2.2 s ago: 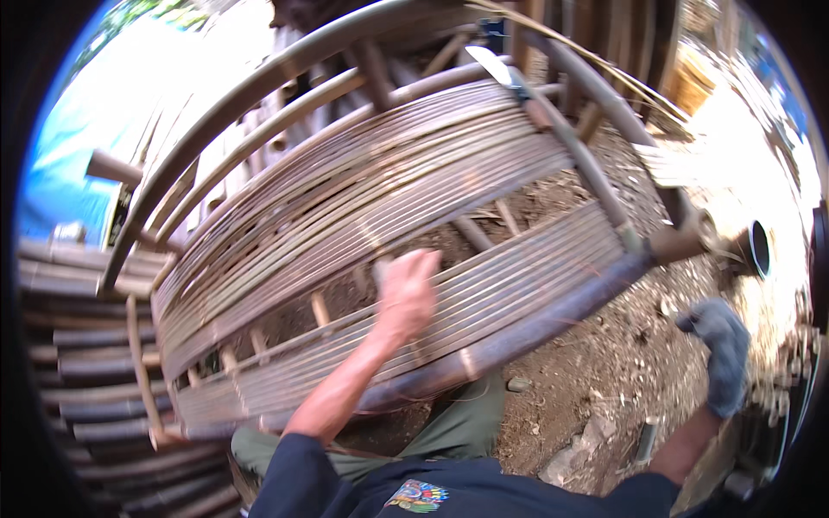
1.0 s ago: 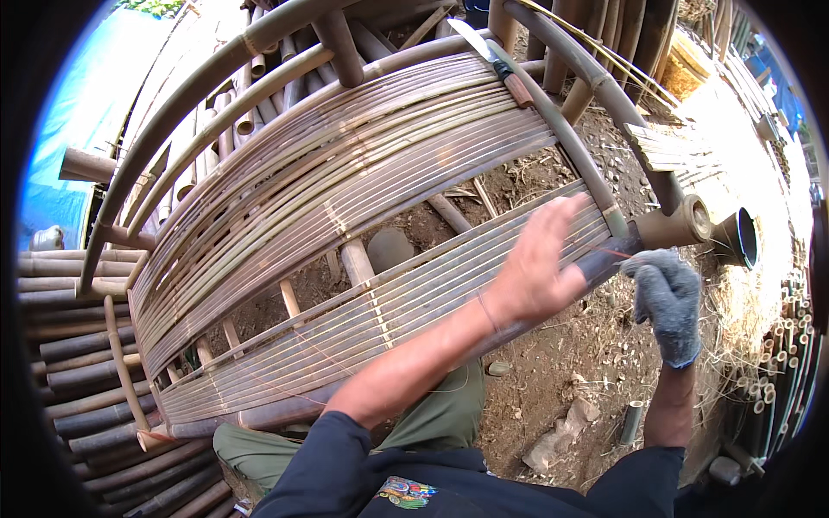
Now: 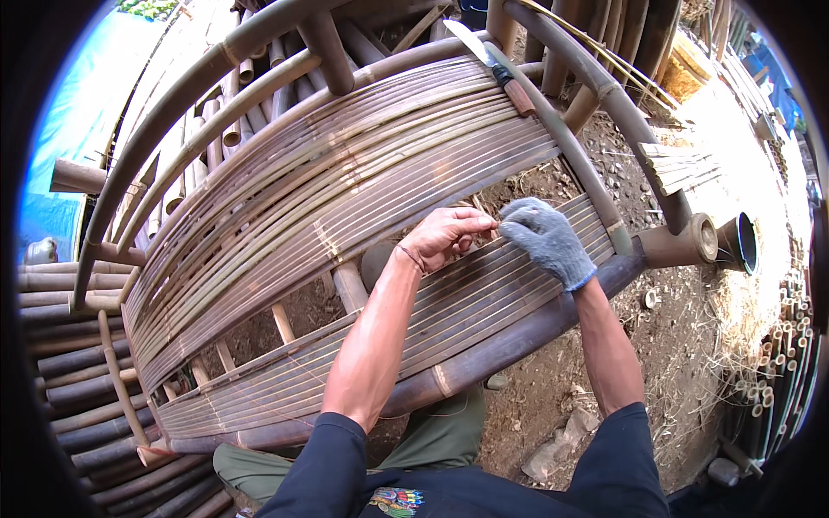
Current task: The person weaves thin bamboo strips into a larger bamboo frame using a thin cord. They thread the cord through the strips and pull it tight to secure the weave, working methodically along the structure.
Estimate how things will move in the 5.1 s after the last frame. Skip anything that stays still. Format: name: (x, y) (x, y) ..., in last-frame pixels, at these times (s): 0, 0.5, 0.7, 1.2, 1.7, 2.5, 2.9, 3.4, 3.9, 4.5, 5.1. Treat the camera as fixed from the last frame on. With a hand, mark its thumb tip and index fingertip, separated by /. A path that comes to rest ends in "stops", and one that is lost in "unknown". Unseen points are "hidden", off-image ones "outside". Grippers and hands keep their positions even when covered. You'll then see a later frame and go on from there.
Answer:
thin orange cord: (497, 224) (558, 264) (548, 261) (508, 250) (501, 219) (540, 248) hidden hidden hidden hidden hidden
thin orange cord: hidden hidden hidden hidden hidden hidden (379, 358) (286, 361) (347, 367) (343, 384) (373, 378)
long thin bamboo strip: (356, 315) (363, 311) (362, 311) (366, 311) (339, 326) (293, 329) stops
left hand: (483, 217)/(488, 221) (484, 244)/(477, 258) (489, 238)/(478, 251) (492, 245)/(480, 257) (497, 244)/(486, 260) (484, 249)/(478, 231) (351, 390)/(360, 383) (258, 372)/(251, 350) (279, 362)/(258, 362) (317, 383)/(325, 382) (354, 359)/(337, 347)
right hand: (512, 236)/(508, 221) (745, 365)/(744, 372) (750, 354)/(765, 346) (516, 264)/(531, 255) (520, 211)/(527, 210) (588, 265)/(581, 256) (662, 377)/(684, 366) (439, 392)/(438, 386) (486, 404)/(482, 405) (470, 412)/(467, 414) (492, 399)/(486, 399)

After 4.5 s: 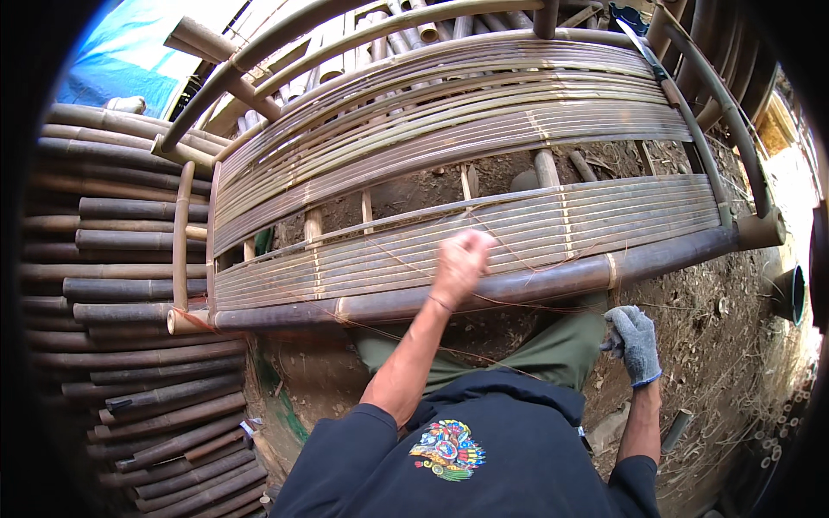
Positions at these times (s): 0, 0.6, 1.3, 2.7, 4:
thin orange cord: (512, 256) (536, 258) (501, 246) (534, 234) (474, 217)
left hand: (492, 245)/(494, 250) (535, 232)/(519, 218) (740, 392)/(749, 370) (512, 230)/(509, 225) (467, 202)/(466, 205)
right hand: (616, 313)/(610, 317) (630, 310)/(622, 311) (596, 324)/(598, 322) (789, 276)/(783, 260) (510, 273)/(528, 239)

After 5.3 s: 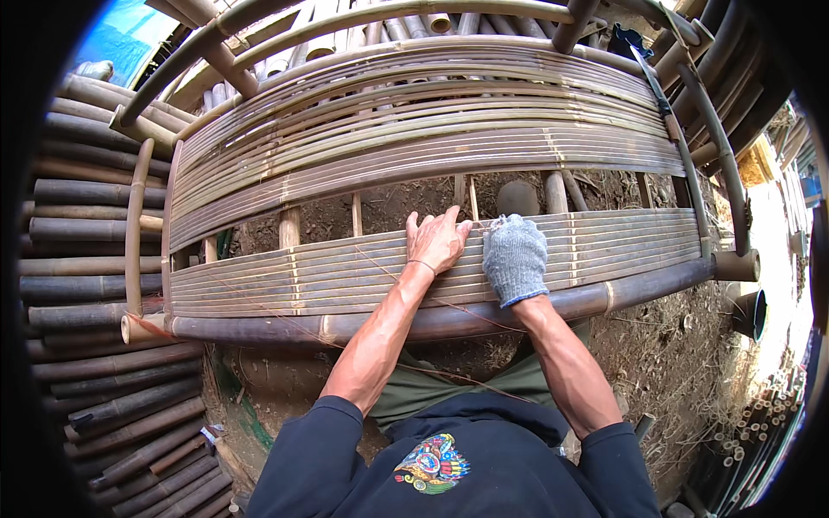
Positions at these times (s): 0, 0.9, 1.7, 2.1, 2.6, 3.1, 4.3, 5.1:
thin orange cord: (479, 227) (486, 240) (546, 244) (532, 246) stops
thin orange cord: (453, 308) (453, 308) (453, 308) (476, 309) (390, 186) (380, 202) (411, 331) (399, 242)
long thin bamboo strip: (434, 229) (435, 230) (411, 224) stops
left hand: (467, 222)/(459, 214) (473, 228)/(472, 226) (473, 326)/(483, 306) (472, 326)/(468, 323) (324, 213)/(327, 217) (362, 223)/(357, 225) (445, 441)/(438, 434) (370, 230)/(369, 236)
right hand: (492, 235)/(503, 231) (486, 249)/(496, 251) (629, 272)/(625, 271) (556, 347)/(595, 302) (528, 177)/(533, 190) (390, 224)/(391, 214) (353, 243)/(365, 263) (384, 261)/(391, 260)

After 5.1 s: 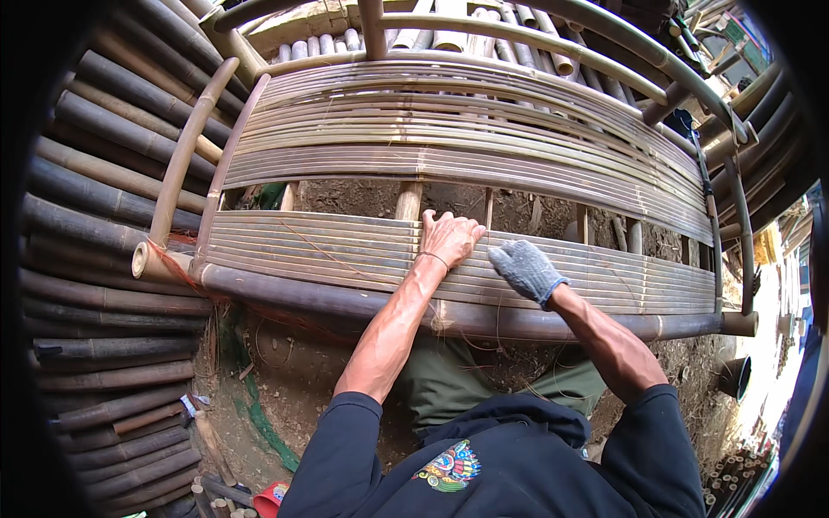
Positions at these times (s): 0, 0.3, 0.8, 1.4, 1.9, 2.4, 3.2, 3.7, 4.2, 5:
thin orange cord: (490, 249) (497, 250) (527, 267) hidden hidden hidden hidden hidden hidden hidden
thin orange cord: (330, 256) (330, 256) (330, 256) (482, 340) (329, 233) (341, 208) (326, 198) (318, 193) (305, 212) (306, 227)
left hand: (482, 229)/(471, 235) (480, 232)/(473, 235) (399, 294)/(413, 285) (486, 353)/(486, 351) (304, 203)/(303, 203) (304, 201)/(300, 208) (295, 202)/(295, 216) (300, 211)/(302, 213) (294, 211)/(297, 215) (313, 236)/(319, 219)
right hand: (494, 261)/(499, 261) (510, 272)/(509, 269) (693, 311)/(683, 311) (521, 374)/(528, 302) (605, 324)/(603, 331) (652, 276)/(656, 285) unknown

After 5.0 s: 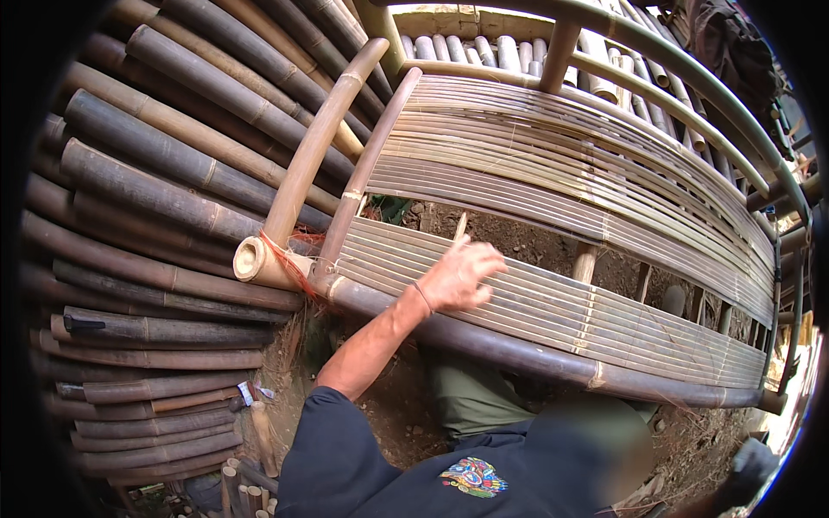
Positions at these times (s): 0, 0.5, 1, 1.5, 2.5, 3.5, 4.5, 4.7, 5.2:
thin orange cord: (499, 275) (413, 283) (392, 303) hidden hidden (460, 237) (526, 299) (545, 311) (480, 262)
long thin bamboo strip: hidden hidden (627, 249) (654, 262) (619, 287) stops
left hand: (490, 278)/(501, 263) (391, 325)/(381, 344) (351, 304)/(349, 328) (425, 199)/(423, 197) (433, 221)/(426, 227) (449, 222)/(443, 226) (459, 222)/(453, 213) (534, 320)/(530, 310) (497, 334)/(498, 310)
right hand: (718, 423)/(713, 417) (541, 313)/(545, 270) (420, 294)/(437, 288) (658, 262)/(660, 267) (646, 305)/(656, 283) (499, 242)/(508, 245) (637, 415)/(628, 411) (768, 414)/(763, 401) (475, 230)/(479, 238)

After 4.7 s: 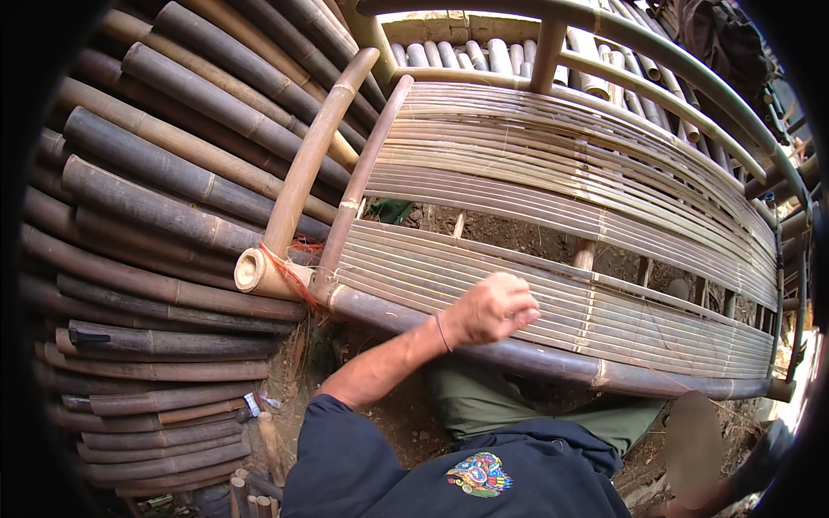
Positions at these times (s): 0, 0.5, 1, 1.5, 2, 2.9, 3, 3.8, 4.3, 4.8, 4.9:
thin orange cord: (544, 311) (476, 265) (491, 287) (452, 239) (463, 226) (470, 228) (466, 231) (480, 226) (462, 243) stops
left hand: (533, 320)/(529, 310) (496, 336)/(495, 312) (447, 225)/(443, 229) (434, 242)/(442, 232) (463, 229)/(471, 199) (467, 230)/(468, 231) (465, 231)/(466, 232) (474, 226)/(475, 226) (452, 233)/(458, 231) (456, 241)/(460, 242) (459, 243)/(462, 243)
right hand: (777, 402)/(771, 389) (471, 233)/(476, 242) (620, 302)/(634, 261) (462, 234)/(469, 239) (476, 229)/(472, 226) (476, 241)/(484, 215) (471, 238)/(472, 225) (488, 220)/(488, 215) (471, 250)/(478, 249) (475, 244)/(459, 223) (464, 244)/(460, 231)

